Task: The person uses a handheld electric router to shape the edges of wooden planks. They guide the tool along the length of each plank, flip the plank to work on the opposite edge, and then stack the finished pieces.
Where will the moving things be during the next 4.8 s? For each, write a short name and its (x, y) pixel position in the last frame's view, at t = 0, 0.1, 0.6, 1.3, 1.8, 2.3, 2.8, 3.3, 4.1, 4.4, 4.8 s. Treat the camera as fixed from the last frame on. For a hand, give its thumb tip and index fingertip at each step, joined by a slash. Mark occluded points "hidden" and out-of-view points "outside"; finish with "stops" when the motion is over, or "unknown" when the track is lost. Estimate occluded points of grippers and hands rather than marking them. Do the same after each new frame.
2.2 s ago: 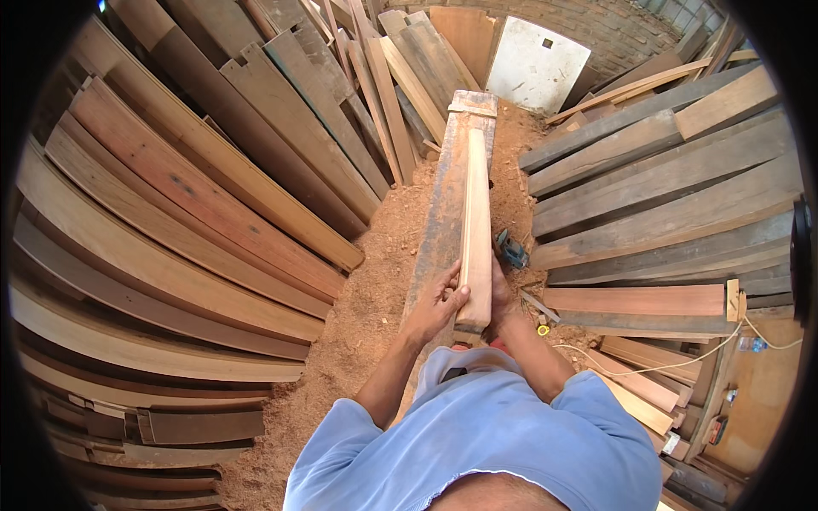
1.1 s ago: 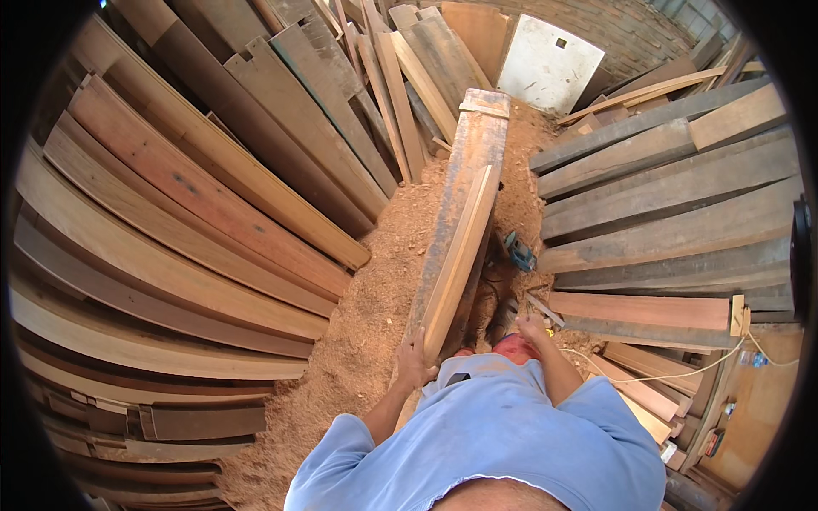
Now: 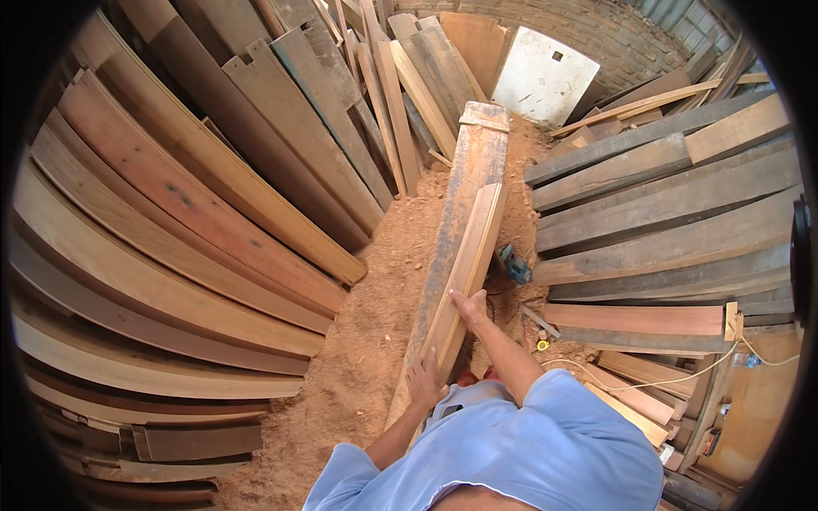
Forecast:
grooved light wooden plank: (460, 286) (463, 287) (466, 291) (536, 311) (570, 364) (575, 424) (514, 424) (505, 464) (496, 500) (485, 502) (486, 507)
left hand: (445, 389)/(431, 350) (448, 391)/(433, 351) (442, 362)/(417, 337) (494, 340)/(489, 347) (525, 383)/(523, 387) (561, 416)/(556, 402) (552, 395)/(541, 386) (551, 423)/(542, 414) (525, 507)/(520, 497) (516, 509)/(512, 500) (512, 507)/(509, 496)
right hand: (450, 291)/(473, 292) (453, 292)/(472, 293) (463, 308)/(468, 304) (544, 358)/(548, 342) (564, 427)/(567, 416) (591, 455)/(588, 448) (536, 457)/(529, 449) (524, 496)/(516, 490) outside outside outside/(497, 502)

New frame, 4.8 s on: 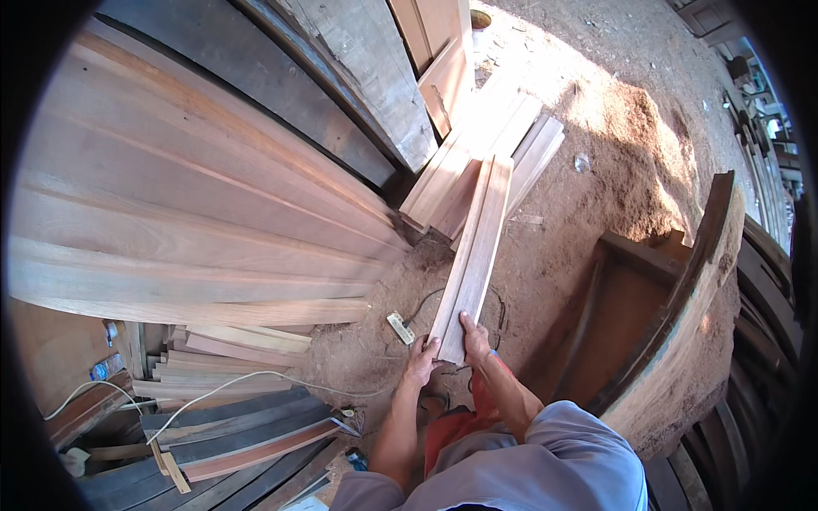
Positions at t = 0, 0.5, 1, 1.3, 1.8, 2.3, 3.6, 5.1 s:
grooved light wooden plank: (476, 259) (495, 191) (489, 168) (489, 168) (489, 168) (489, 168) hidden hidden
smooth reddish wooden plank: hidden hidden hidden hidden (223, 371) (223, 371) (223, 371) (213, 356)
left hand: (436, 336)/(435, 334) (416, 375)/(419, 376) (453, 379)/(451, 382) (443, 370)/(441, 370) (407, 461)/(409, 461) (415, 469)/(420, 467) (349, 447)/(355, 445) (338, 453)/(350, 448)
right hand: (462, 313)/(456, 315) (480, 231)/(475, 238) (479, 306)/(484, 312) (486, 349)/(492, 348) (437, 367)/(440, 362) (391, 401)/(399, 392) (207, 324)/(197, 306) (187, 351)/(179, 341)

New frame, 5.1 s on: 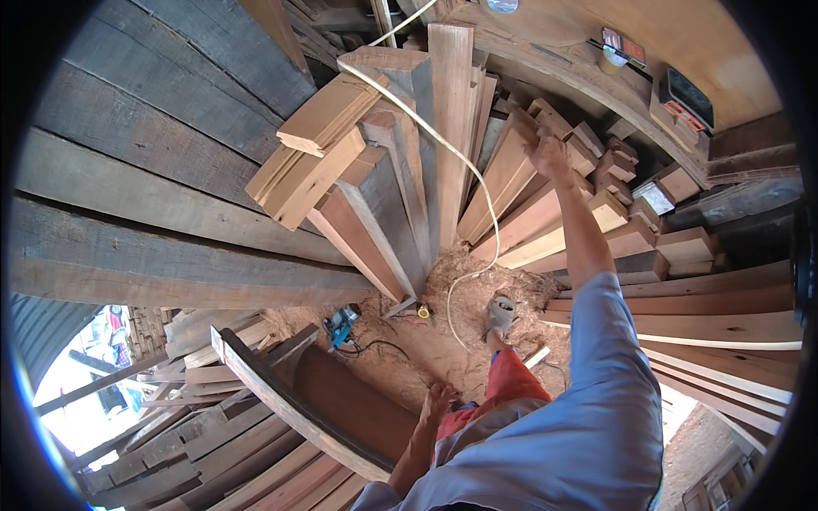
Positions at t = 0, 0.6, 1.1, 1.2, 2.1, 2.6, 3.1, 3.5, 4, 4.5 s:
smooth reddish wooden plank: (498, 176) (464, 278) (469, 290) (470, 298) (443, 392) (334, 439) (324, 441) (302, 437) (270, 414) (260, 421)
left hand: (450, 387)/(453, 390) (441, 299)/(471, 293) (451, 308)/(472, 305) (454, 322)/(473, 320) (415, 473)/(405, 440) (406, 489)/(374, 477) (395, 464)/(369, 463) (367, 457)/(342, 456) (320, 429)/(296, 424) (315, 435)/(287, 424)
right hand: (521, 151)/(530, 135) (463, 338)/(475, 299) (492, 308)/(493, 300) (493, 305)/(496, 308) (463, 356)/(464, 349) (321, 420)/(319, 412) (346, 418)/(351, 422) (421, 386)/(428, 386) (460, 409)/(467, 409) (474, 417)/(481, 416)

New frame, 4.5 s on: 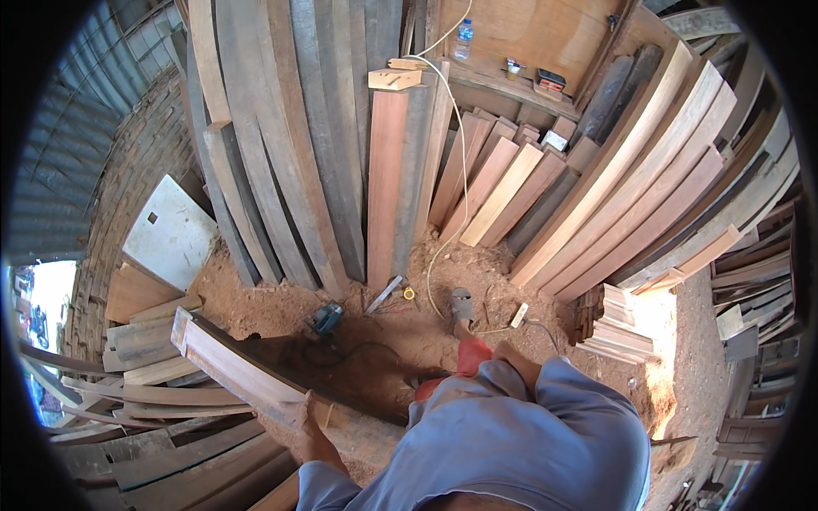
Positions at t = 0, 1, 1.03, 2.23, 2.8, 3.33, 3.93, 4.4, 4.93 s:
smooth reddish wooden plank: (243, 370) (235, 368) (231, 368) (227, 367) (222, 363) (240, 380) stops
teal electric router: (325, 319) (325, 319) (325, 319) (316, 322) (332, 324) (320, 347) (321, 391) (341, 387) (337, 396)
left hand: (319, 392)/(274, 392) (310, 390)/(279, 405) (310, 392)/(278, 407) (297, 389)/(265, 407) (292, 383)/(265, 400) (334, 357)/(329, 351) (337, 365)/(337, 354) (344, 379)/(344, 368) (332, 407)/(331, 396)
right hand: (489, 351)/(495, 352) (428, 324)/(434, 325) (423, 322)/(429, 323) (333, 333)/(332, 327) (338, 323)/(349, 326) (311, 333)/(321, 349) (320, 461)/(305, 451) (372, 356)/(337, 339) (361, 362)/(337, 352)

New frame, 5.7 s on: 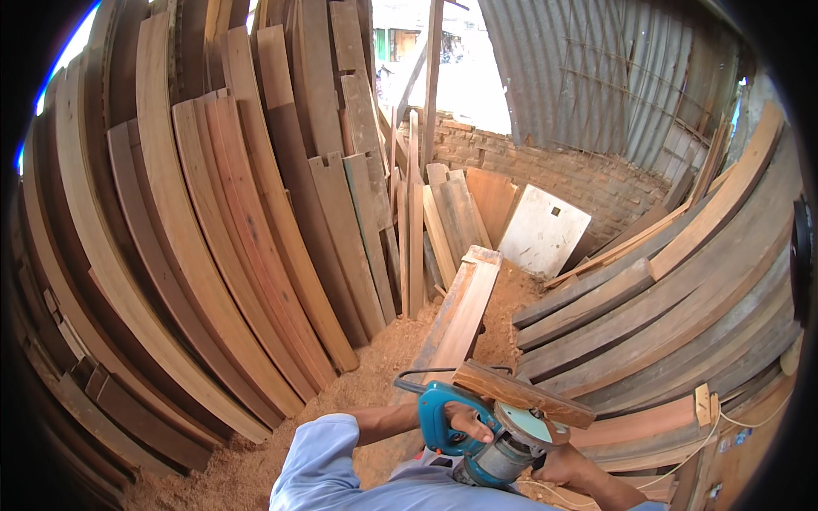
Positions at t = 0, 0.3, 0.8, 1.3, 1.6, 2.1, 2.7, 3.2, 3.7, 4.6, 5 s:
teal electric router: (492, 437) (493, 434) (485, 436) (488, 440) (479, 433) (483, 414) (512, 403) (505, 406) (498, 398) (552, 300) (537, 290)
left hand: (485, 422)/(490, 421) (485, 419)/(490, 418) (478, 419)/(483, 418) (482, 424)/(487, 423) (469, 419)/(474, 418) (472, 405)/(474, 402) (506, 403)/(505, 397) (500, 420)/(497, 412) (514, 415)/(511, 412) (459, 369)/(451, 336) (459, 356)/(447, 336)
right hand: (529, 475)/(526, 443) (530, 468)/(531, 440) (525, 461)/(526, 435) (523, 474)/(520, 447) (520, 459)/(524, 435) (474, 461)/(466, 458) (508, 414)/(497, 418) (505, 416)/(498, 418) (512, 399)/(505, 403) (553, 329)/(554, 322) (539, 318)/(540, 312)

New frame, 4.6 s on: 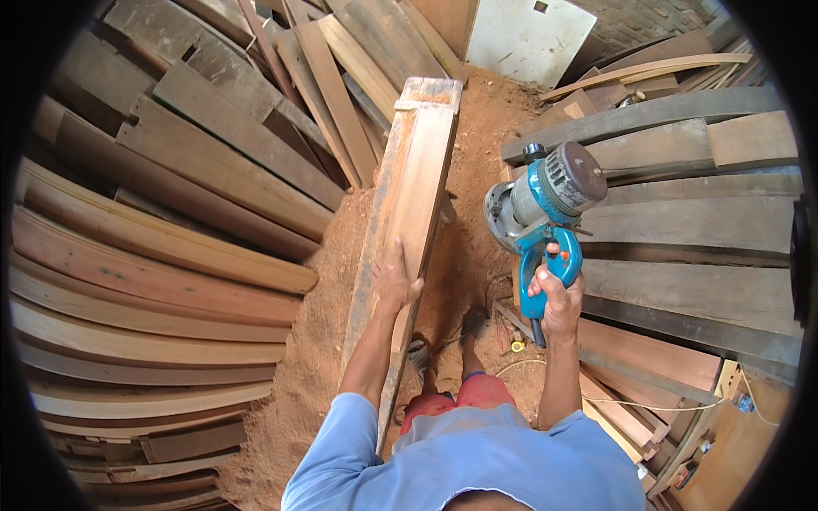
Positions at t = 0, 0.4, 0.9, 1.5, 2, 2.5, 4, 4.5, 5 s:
smooth reddish wooden plank: (417, 217) (422, 207) (426, 208) (422, 208) (421, 208) (423, 207) stops
teal electric router: (547, 204) (521, 172) (480, 123) (467, 134) (470, 116) (475, 100) (463, 141) (466, 123) (472, 102)
left hand: (421, 282)/(399, 240) (419, 262)/(395, 237) (406, 257)/(393, 254) (416, 256)/(402, 252) stops
right hand: (545, 272)/(551, 249) (524, 232)/(527, 216) (465, 178)/(473, 165) (441, 189)/(451, 175) (449, 169)/(458, 156) (456, 146)/(464, 135) (437, 198)/(447, 187) (443, 177)/(450, 165) (453, 151)/(461, 140)

